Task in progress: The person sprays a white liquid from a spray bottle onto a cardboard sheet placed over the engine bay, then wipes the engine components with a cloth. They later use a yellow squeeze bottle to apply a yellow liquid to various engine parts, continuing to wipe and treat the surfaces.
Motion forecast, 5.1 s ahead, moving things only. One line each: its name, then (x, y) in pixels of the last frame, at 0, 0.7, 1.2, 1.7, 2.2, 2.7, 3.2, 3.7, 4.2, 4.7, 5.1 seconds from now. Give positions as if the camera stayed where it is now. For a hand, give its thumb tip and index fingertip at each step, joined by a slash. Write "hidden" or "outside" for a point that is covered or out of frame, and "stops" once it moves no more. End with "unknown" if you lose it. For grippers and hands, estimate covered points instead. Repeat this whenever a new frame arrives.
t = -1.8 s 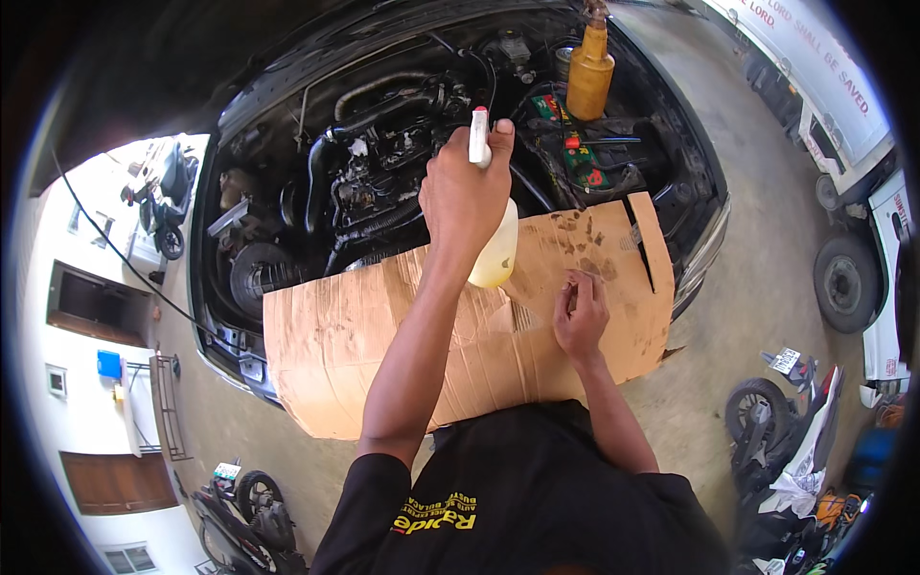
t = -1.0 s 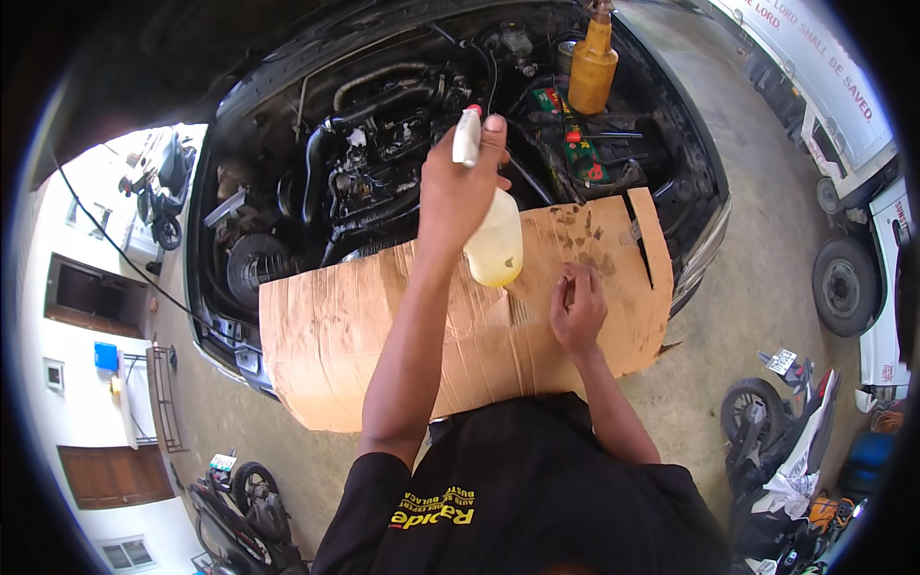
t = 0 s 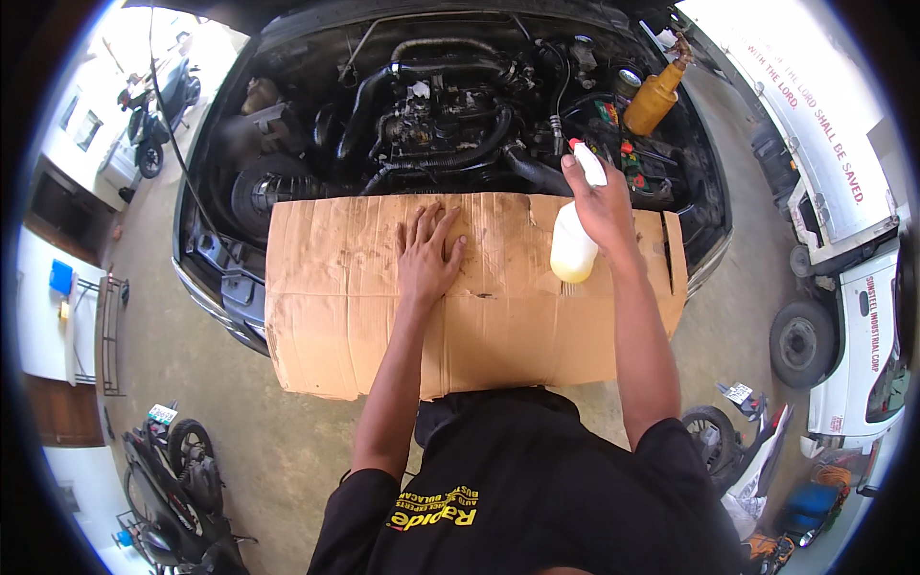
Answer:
white spray bottle with red nozzle: (578, 227) (555, 248) (531, 255) (537, 272) (546, 311) (525, 329) (511, 330) (516, 321) (507, 327) (515, 324) (528, 327)
right hand: (564, 156)/(573, 152) (557, 173)/(568, 176) (534, 180)/(548, 177) (551, 205)/(561, 201) (555, 251)/(559, 256) (525, 275)/(532, 278) (503, 281)/(509, 275) (518, 272)/(524, 265) (502, 281)/(508, 269) (521, 276)/(525, 270) (537, 267)/(541, 270)

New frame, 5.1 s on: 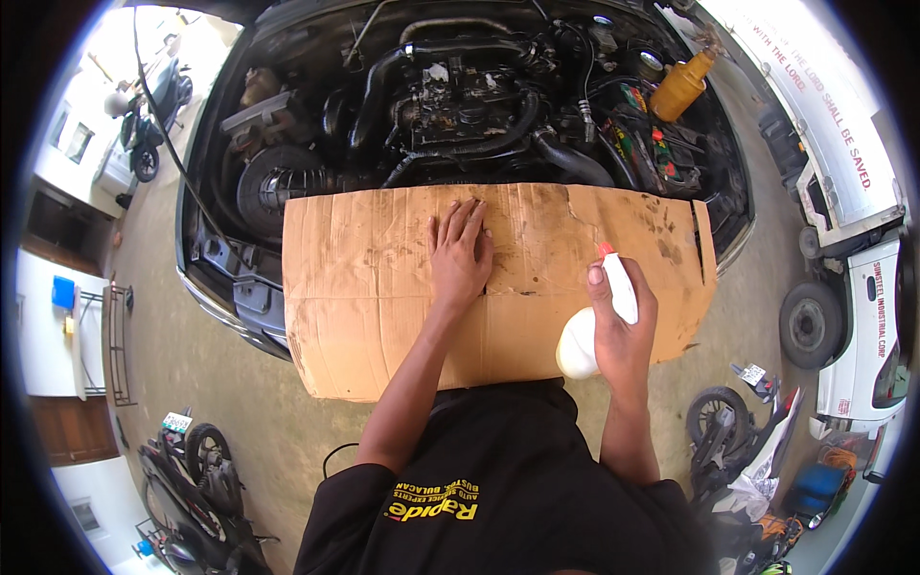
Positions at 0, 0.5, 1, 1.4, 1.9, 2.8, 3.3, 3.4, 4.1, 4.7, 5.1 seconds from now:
white spray bottle with red nozzle: (585, 329) (598, 322) (598, 319) (583, 310) (533, 270) (528, 265) (560, 273) (567, 268) (586, 289) (601, 303) (619, 302)
right hand: (595, 268)/(595, 269) (611, 267)/(614, 252) (613, 258)/(613, 253) (590, 257)/(590, 254) (509, 201)/(520, 197) (504, 191)/(518, 189) (546, 197)/(559, 195) (561, 195)/(570, 190) (592, 215)/(598, 212) (604, 233)/(609, 227) (614, 244)/(613, 233)

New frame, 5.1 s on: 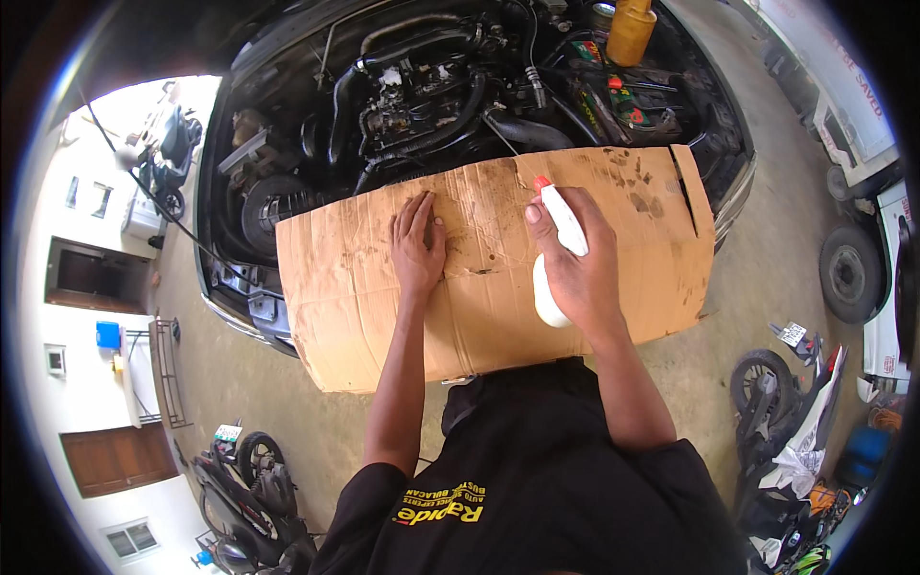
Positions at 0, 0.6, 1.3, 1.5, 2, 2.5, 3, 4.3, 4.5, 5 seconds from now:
white spray bottle with red nozzle: (552, 269) (578, 281) (601, 256) (596, 242) (594, 224) (607, 226) (606, 222) (596, 170) (602, 100) (563, 9)
right hand: (526, 208)/(538, 197) (544, 227)/(553, 212) (590, 193)/(594, 191) (581, 183)/(589, 178) (578, 172)/(585, 173) (596, 171)/(600, 166) (600, 171)/(605, 170) (569, 90)/(587, 90) (534, 21)/(546, 23) outside

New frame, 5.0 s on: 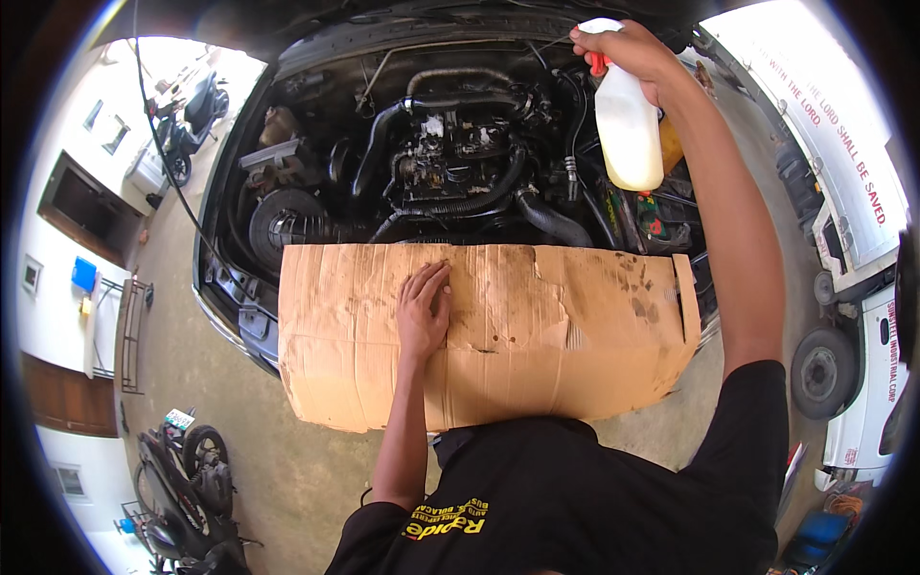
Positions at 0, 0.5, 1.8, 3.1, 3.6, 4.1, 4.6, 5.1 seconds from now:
white spray bottle with red nozzle: (625, 118) (614, 104) (634, 167) (609, 342) (599, 341) (609, 311) (634, 258) (626, 268)
stained brown cardboard sheet: (486, 335) (486, 335) (486, 335) (486, 335) (487, 338) (468, 349) (482, 381) (487, 378)
left hand: (443, 288)/(446, 268) (443, 287)/(445, 269) (441, 287)/(444, 269) (479, 264)/(465, 242) (474, 261)/(465, 243) (475, 271)/(463, 264) (474, 332)/(463, 328) (472, 323)/(457, 319)
right hand: (565, 35)/(578, 52) (557, 26)/(570, 43) (569, 79)/(583, 92) (599, 272)/(608, 265) (582, 277)/(590, 271) (583, 256)/(585, 255) (596, 235)/(599, 234) (591, 252)/(595, 244)

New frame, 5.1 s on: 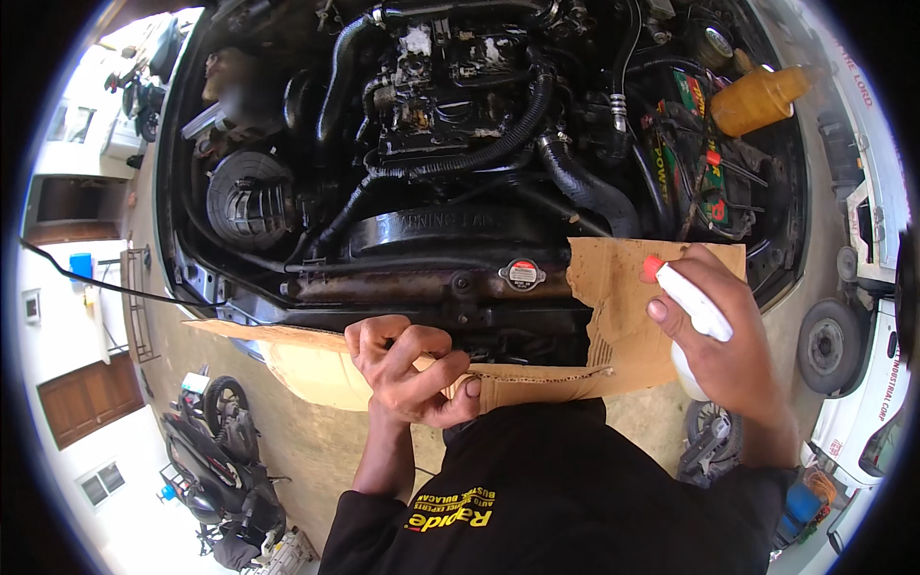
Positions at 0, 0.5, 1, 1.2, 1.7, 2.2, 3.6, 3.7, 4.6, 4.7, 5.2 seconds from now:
white spray bottle with red nozzle: (693, 342) (666, 293) (667, 274) (679, 280) (695, 321) (674, 323) (547, 410) (534, 411) (541, 443) (553, 439) (548, 450)
stained brown cardboard sheet: (496, 377) (495, 378) (495, 374) (498, 368) (493, 327) (506, 317) (486, 308) stops
left hand: (476, 376)/(457, 366) (475, 362)/(455, 356) (474, 340)/(458, 335) (470, 331)/(459, 325) (458, 262)/(460, 249) (463, 252)/(468, 223) (473, 321)/(470, 297) (453, 318)/(449, 295) (441, 309)/(444, 292) (441, 310)/(444, 292) (442, 314)/(447, 299)
right hand: (651, 304)/(658, 283) (630, 283)/(629, 261) (630, 263)/(639, 244) (641, 259)/(650, 240) (678, 255)/(682, 243) (668, 256)/(668, 243) (533, 347)/(563, 292) (511, 357)/(541, 305) (540, 401)/(564, 353) (563, 395)/(583, 349) (571, 417)/(588, 361)

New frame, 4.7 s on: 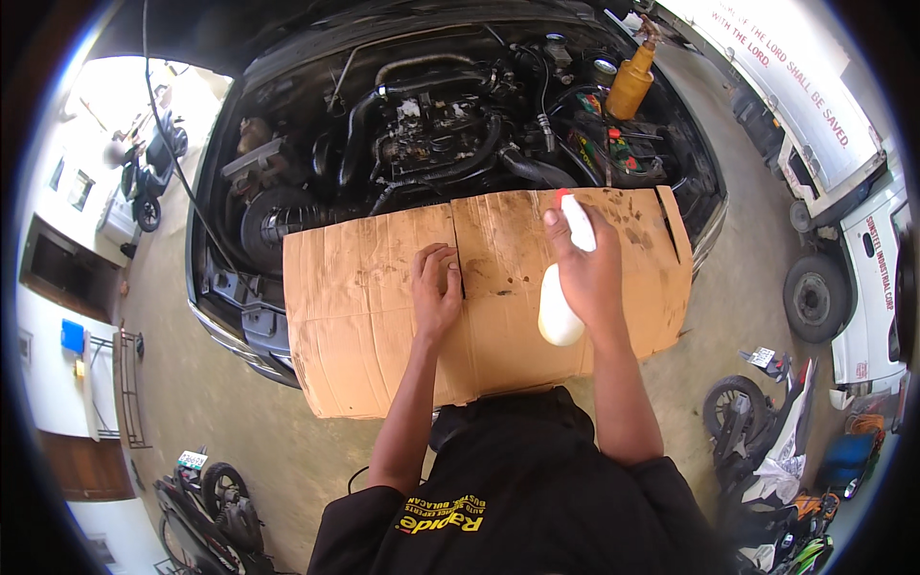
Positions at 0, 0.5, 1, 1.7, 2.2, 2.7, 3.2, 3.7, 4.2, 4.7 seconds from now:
white spray bottle with red nozzle: (562, 285) (562, 305) (644, 299) (750, 359) (804, 418) (777, 564) hidden hidden hidden hidden
left hand: (452, 266)/(453, 251) (454, 263)/(456, 250) (654, 339)/(653, 287) (752, 382)/(755, 342) (779, 416)/(794, 402) (736, 550)/(748, 548) outside unknown
right hand: (547, 209)/(554, 208) (560, 228)/(562, 223) (688, 263)/(704, 238) (587, 503)/(573, 508) (657, 502)/(651, 500) (729, 565)/(727, 569) outside unknown

